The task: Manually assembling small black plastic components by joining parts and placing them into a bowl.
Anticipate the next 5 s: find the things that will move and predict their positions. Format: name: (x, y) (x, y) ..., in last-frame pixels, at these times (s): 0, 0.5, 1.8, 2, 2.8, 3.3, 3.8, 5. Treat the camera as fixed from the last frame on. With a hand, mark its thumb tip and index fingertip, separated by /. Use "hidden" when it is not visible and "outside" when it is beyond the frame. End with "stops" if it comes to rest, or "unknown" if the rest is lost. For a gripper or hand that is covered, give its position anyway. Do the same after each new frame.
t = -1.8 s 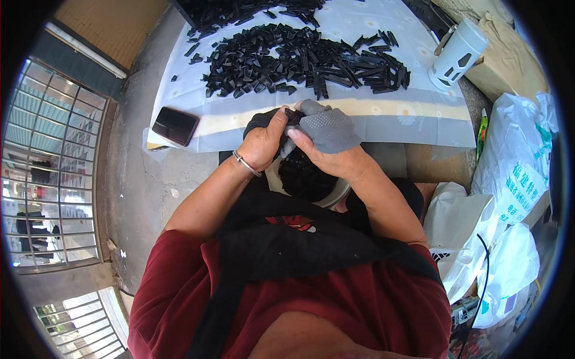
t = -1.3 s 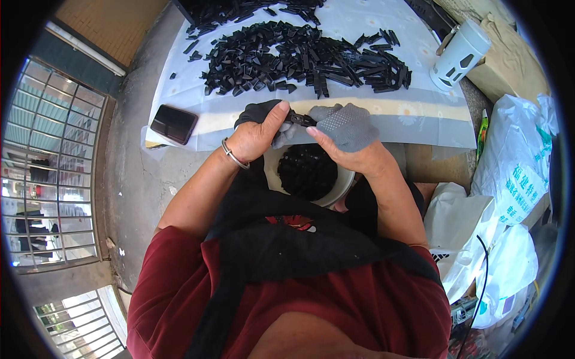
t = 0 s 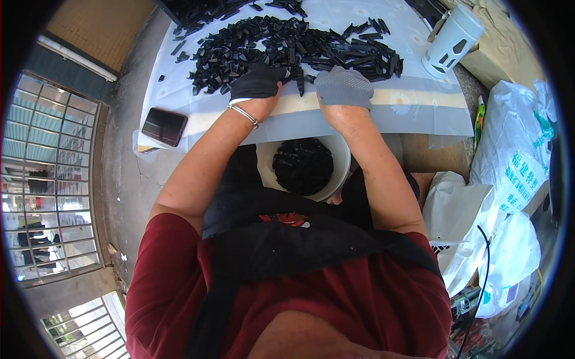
black plastic clip: (310, 79) (292, 97) (283, 121) (280, 130) hidden hidden hidden hidden
black plastic clip: hidden hidden (297, 82) (297, 82) (295, 85) (279, 117) (285, 111) hidden
black plastic clip: hidden hidden hidden hidden hidden (325, 76) (325, 76) (309, 78)
left hand: (277, 81)/(282, 73) (282, 92)/(282, 82) (273, 106)/(274, 117) (274, 114)/(274, 124) (270, 111)/(275, 108) (279, 111)/(282, 112) (263, 99)/(279, 116) (267, 87)/(264, 76)
right hand: (330, 86)/(330, 81) (300, 106)/(298, 87) (290, 132)/(296, 122) (279, 138)/(282, 127) (315, 87)/(308, 82) (285, 125)/(289, 107) (290, 123)/(299, 113) (322, 83)/(328, 76)

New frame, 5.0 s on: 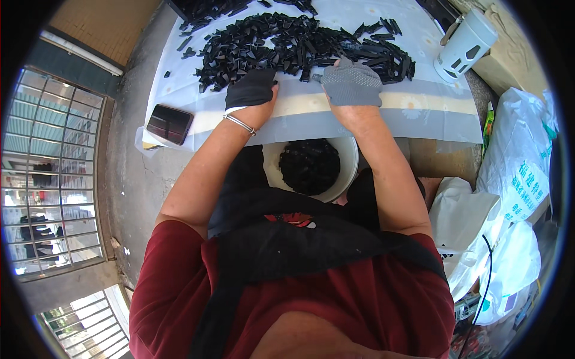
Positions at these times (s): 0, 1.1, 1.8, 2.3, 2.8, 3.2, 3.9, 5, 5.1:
black plastic clip: (318, 78) (289, 114) hidden hidden hidden hidden hidden hidden hidden
left hand: (274, 85)/(271, 74) (279, 101)/(285, 117) (263, 84)/(260, 73) (281, 126)/(279, 113) (271, 100)/(281, 119) (276, 101)/(281, 119) (266, 86)/(268, 76) (280, 159)/(300, 130) (280, 161)/(300, 132)
right hand: (331, 82)/(337, 76) (298, 124)/(307, 113) (304, 86)/(308, 77) (290, 127)/(289, 108) (298, 122)/(305, 111) (301, 127)/(306, 113) (324, 72)/(323, 69) (299, 157)/(283, 139) (296, 158)/(282, 140)

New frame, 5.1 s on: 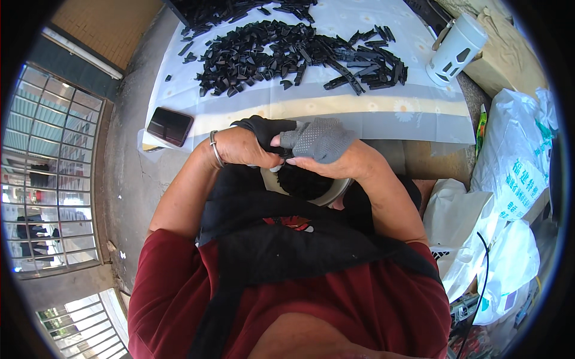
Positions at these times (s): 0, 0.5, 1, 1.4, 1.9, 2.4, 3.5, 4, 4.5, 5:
black plastic clip: (284, 153) (284, 124) (288, 127) hidden hidden hidden hidden hidden hidden hidden
black plastic clip: hidden hidden hidden hidden (307, 89) (287, 127) hidden hidden hidden hidden
left hand: (278, 162)/(297, 135) (271, 112)/(283, 126) (282, 115)/(283, 125) (274, 105)/(265, 103) (271, 97)/(273, 91) (274, 130)/(286, 123) (280, 99)/(270, 96) (280, 91)/(279, 78) (272, 92)/(272, 82) (277, 125)/(287, 106)
right hand: (294, 160)/(281, 142) (287, 135)/(294, 118) (294, 138)/(299, 124) (333, 94)/(335, 90) (313, 93)/(308, 80) (286, 145)/(286, 125) (300, 114)/(311, 106) (364, 69)/(370, 67) (349, 67)/(355, 63) (287, 129)/(290, 115)

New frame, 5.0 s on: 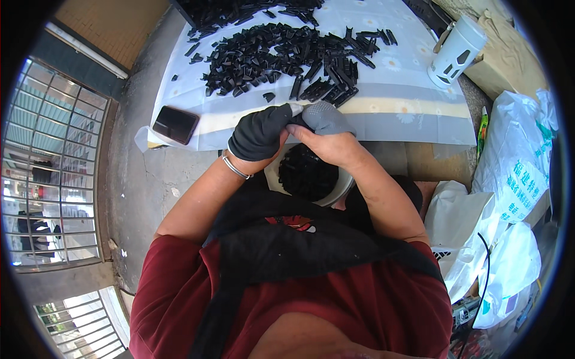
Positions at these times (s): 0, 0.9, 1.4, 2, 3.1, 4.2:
black plastic clip: (296, 120) (290, 124) (278, 141) hidden hidden hidden
black plastic clip: hidden hidden hidden (310, 75) (291, 124) hidden
small black plastic cap: (269, 97) (269, 97) (269, 97) hidden (282, 120) hidden
left hand: (281, 125)/(290, 106) (274, 110)/(283, 124) (272, 124)/(269, 127) (266, 103)/(271, 93) (273, 109)/(279, 128) (237, 100)/(238, 85)
right hand: (290, 129)/(293, 115) (299, 136)/(305, 123) (289, 138)/(295, 131) (314, 81)/(313, 71) (299, 136)/(302, 120) (295, 101)/(299, 95)

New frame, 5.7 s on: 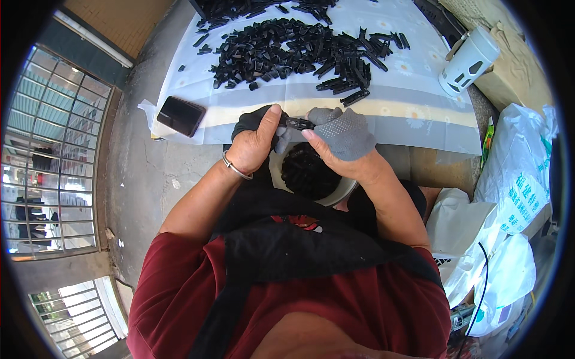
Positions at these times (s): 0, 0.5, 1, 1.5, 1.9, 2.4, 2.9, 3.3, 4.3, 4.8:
black plastic clip: (300, 124) (283, 143) hidden hidden hidden hidden hidden hidden hidden hidden
black plastic clip: hidden hidden hidden (357, 89) (336, 106) (306, 132) (305, 146) (315, 113) hidden hidden
left hand: (273, 106)/(286, 121) (276, 97)/(268, 99) (276, 78)/(278, 69) (307, 108)/(306, 89) (293, 81)/(301, 74) (295, 143)/(306, 131) (302, 142)/(313, 133) (288, 106)/(302, 118) (313, 107)/(309, 96) (297, 105)/(302, 96)
right hand: (306, 132)/(314, 120) (294, 142)/(300, 130) (349, 104)/(351, 95) (366, 101)/(364, 88) (328, 97)/(332, 95) (315, 137)/(307, 116) (309, 152)/(306, 134) (312, 131)/(319, 117) (337, 87)/(344, 86) (335, 110)/(339, 99)

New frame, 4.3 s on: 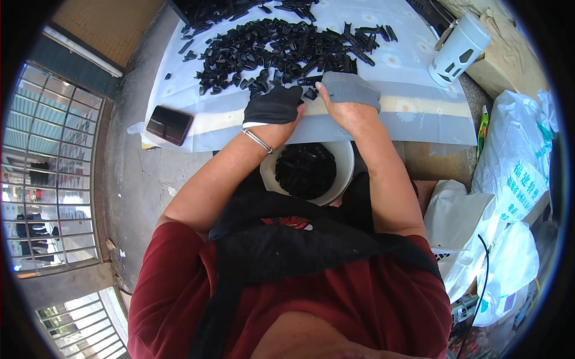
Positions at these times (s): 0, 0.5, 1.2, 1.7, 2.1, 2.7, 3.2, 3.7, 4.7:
black plastic clip: hidden (318, 97) (297, 126) (292, 122) (292, 123) (286, 128) (289, 125) hidden hidden
small black plastic cap: (310, 93) (310, 93) (310, 93) (310, 93) (310, 93) (310, 93) (310, 93) (300, 108) (283, 134)
left hand: (300, 108)/(295, 96) (283, 106)/(288, 97) (284, 129)/(288, 125) (271, 110)/(282, 123) (273, 107)/(281, 124) (276, 115)/(279, 129) (278, 108)/(284, 124) (307, 103)/(308, 95) (284, 130)/(291, 124)
right hand: (324, 85)/(331, 84) (322, 109)/(325, 97) (290, 141)/(297, 125) (301, 136)/(307, 119) (303, 137)/(308, 120) (286, 142)/(291, 133) (293, 140)/(299, 124) (328, 88)/(325, 83) (295, 141)/(294, 115)

